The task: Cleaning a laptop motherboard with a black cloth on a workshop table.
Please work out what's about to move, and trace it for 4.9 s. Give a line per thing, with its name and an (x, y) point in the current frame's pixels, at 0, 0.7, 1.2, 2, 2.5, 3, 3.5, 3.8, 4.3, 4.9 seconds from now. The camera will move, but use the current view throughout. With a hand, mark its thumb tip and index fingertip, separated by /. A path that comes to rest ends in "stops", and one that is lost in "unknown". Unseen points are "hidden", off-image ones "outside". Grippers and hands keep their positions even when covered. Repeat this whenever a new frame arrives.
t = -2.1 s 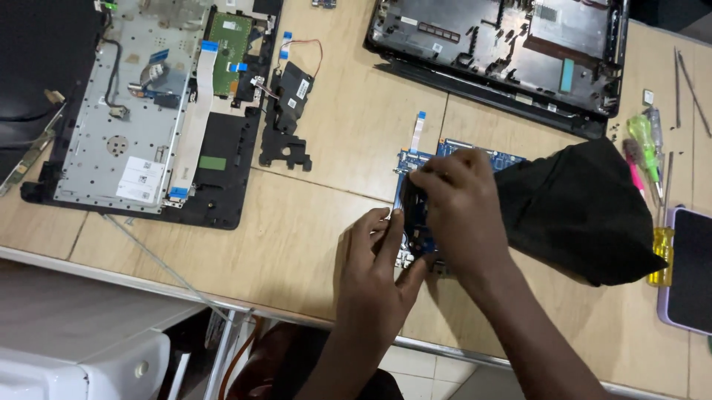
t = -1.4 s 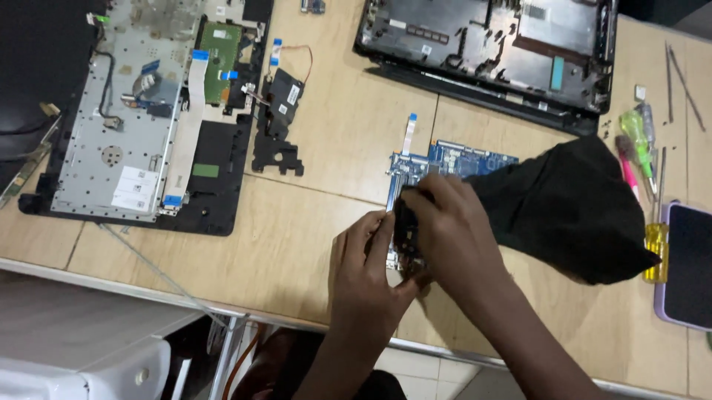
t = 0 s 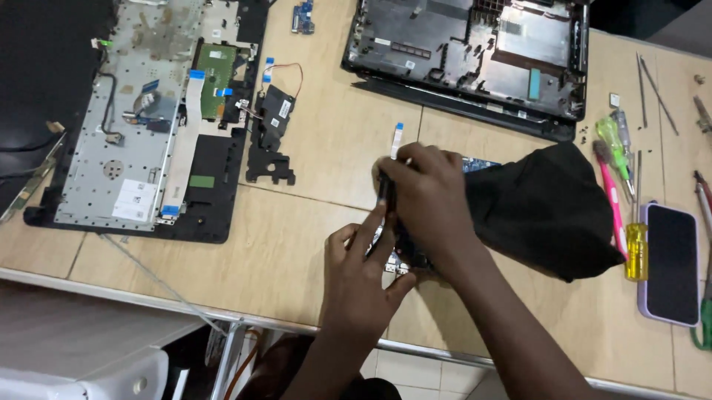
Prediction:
black cloth: (540, 211) (547, 213) (540, 207) (549, 208) (566, 212) (560, 212) (569, 211) (581, 216) (588, 218) (577, 216)
left hand: (416, 273)/(396, 225) (416, 273)/(394, 220) (434, 276)/(403, 190) (432, 273)/(404, 191) (433, 272)/(406, 194) (436, 273)/(405, 193) (440, 275)/(406, 195) (441, 273)/(406, 193) (442, 275)/(406, 195) (437, 273)/(436, 204)
right hand: (401, 180)/(385, 171) (416, 188)/(403, 169) (402, 166)/(397, 160) (428, 173)/(414, 154) (460, 187)/(451, 161) (448, 174)/(437, 147) (471, 189)/(463, 156) (477, 183)/(466, 150) (479, 191)/(465, 155) (441, 190)/(433, 173)

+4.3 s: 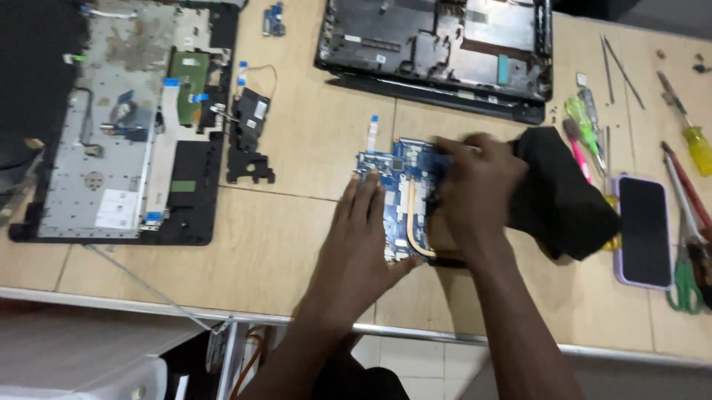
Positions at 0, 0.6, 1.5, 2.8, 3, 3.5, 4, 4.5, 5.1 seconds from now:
black cloth: (554, 193) (543, 193) (548, 190) (577, 189) (563, 189) (584, 197) (583, 197) (587, 200) (580, 200)
left hand: (421, 260)/(381, 185) (417, 259)/(410, 191) (420, 260)/(412, 190) (439, 267)/(414, 186) (437, 265)/(426, 192) stops
right hand: (452, 176)/(435, 143) (416, 178)/(406, 162) (445, 183)/(428, 169) (486, 171)/(475, 151) (452, 152)/(439, 139) (494, 157)/(490, 141) (492, 159)/(482, 139) (481, 165)/(481, 157) (459, 174)/(460, 164)

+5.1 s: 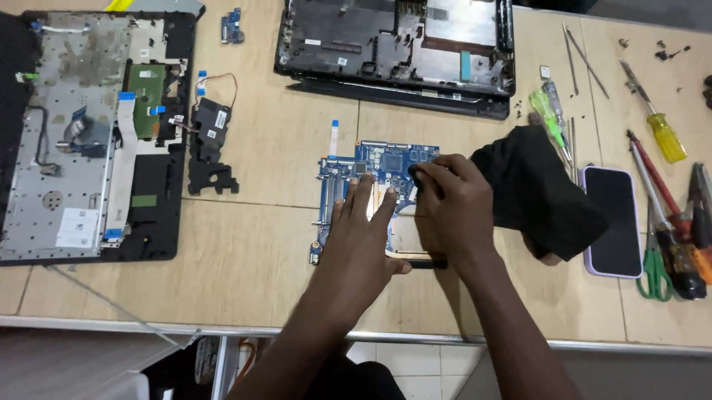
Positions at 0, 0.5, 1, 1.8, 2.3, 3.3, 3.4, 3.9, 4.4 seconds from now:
black cloth: (538, 191) (535, 192) (533, 192) (520, 188) (536, 199) (536, 205) stops
left hand: (409, 267)/(394, 192) (408, 267)/(392, 192) (410, 273)/(391, 193) (405, 266)/(398, 210) (398, 271)/(401, 253) stops
right hand: (422, 171)/(422, 161) (405, 182)/(401, 177) (403, 178)/(400, 165) (545, 228)/(536, 208) (415, 272)/(440, 252) (414, 276)/(418, 256) (430, 275)/(429, 255) (401, 272)/(407, 253) (442, 274)/(437, 258)

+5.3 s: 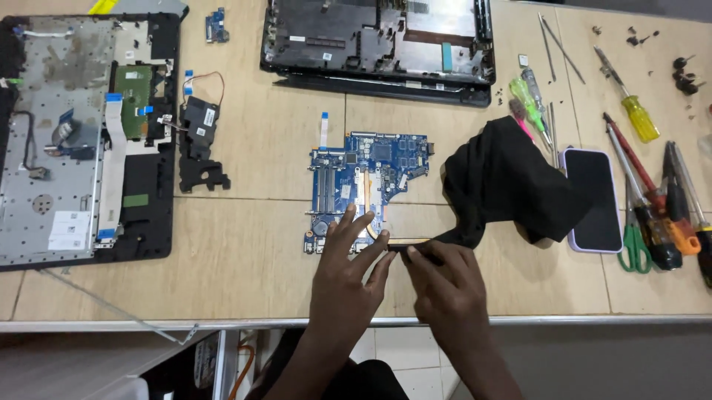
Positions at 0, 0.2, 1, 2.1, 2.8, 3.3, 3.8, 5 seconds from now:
right hand: (419, 268)/(413, 247) (464, 252)/(452, 237) (445, 248)/(434, 231) (435, 236)/(415, 228) (483, 242)/(476, 233) (443, 244)/(437, 233) (447, 249)/(442, 238) (393, 258)/(393, 245)

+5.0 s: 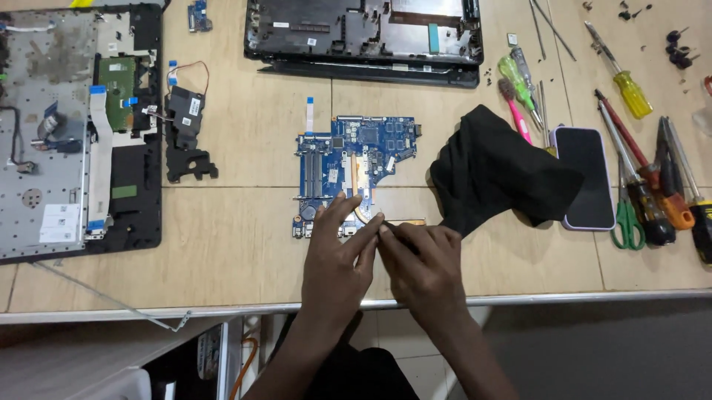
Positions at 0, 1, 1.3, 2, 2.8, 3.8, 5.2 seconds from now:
blue laptop motherboard: (353, 171) (353, 171) (353, 171) (356, 170) (358, 177) (363, 181) (367, 180)
black cloth: (501, 171) (506, 166) (507, 163) (509, 161) (509, 161) (495, 153) (492, 155)
left hand: (374, 239)/(382, 216) (379, 238)/(381, 214) (341, 222)/(298, 181) (318, 190)/(301, 186) (295, 199)/(293, 187) (307, 199)/(300, 186) (314, 200)/(305, 187)
right hand: (383, 243)/(383, 230) (474, 208)/(469, 200) (458, 172)/(452, 160) (419, 150)/(419, 150) (433, 159)/(436, 159) (446, 177)/(451, 167) (427, 160)/(431, 147)

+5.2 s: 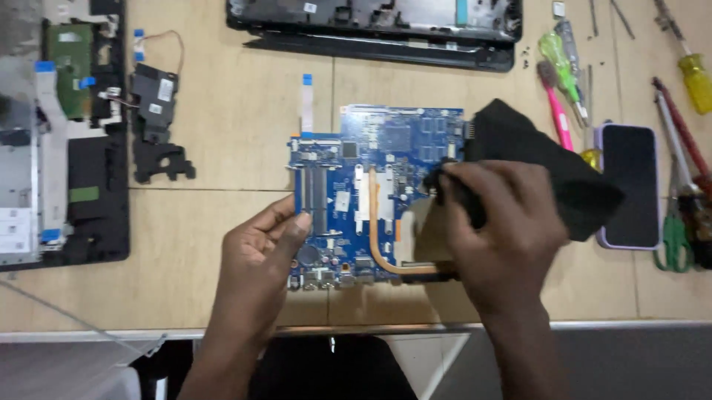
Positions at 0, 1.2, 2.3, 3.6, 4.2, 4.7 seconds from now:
blue laptop motherboard: (373, 191) (349, 183) (373, 186) (327, 167) (357, 154) (361, 151)
black cloth: (532, 169) (524, 179) (512, 197) (484, 190) (499, 198) (499, 198)
left hand: (308, 220)/(298, 196) (285, 210)/(276, 187) (313, 212)/(308, 189) (264, 198)/(269, 173) (272, 186)/(285, 157) (267, 181)/(282, 154)
right hand: (451, 176)/(457, 163) (598, 173)/(599, 155) (397, 227)/(376, 204) (493, 223)/(461, 202) (456, 237)/(461, 258) (486, 244)/(460, 249)

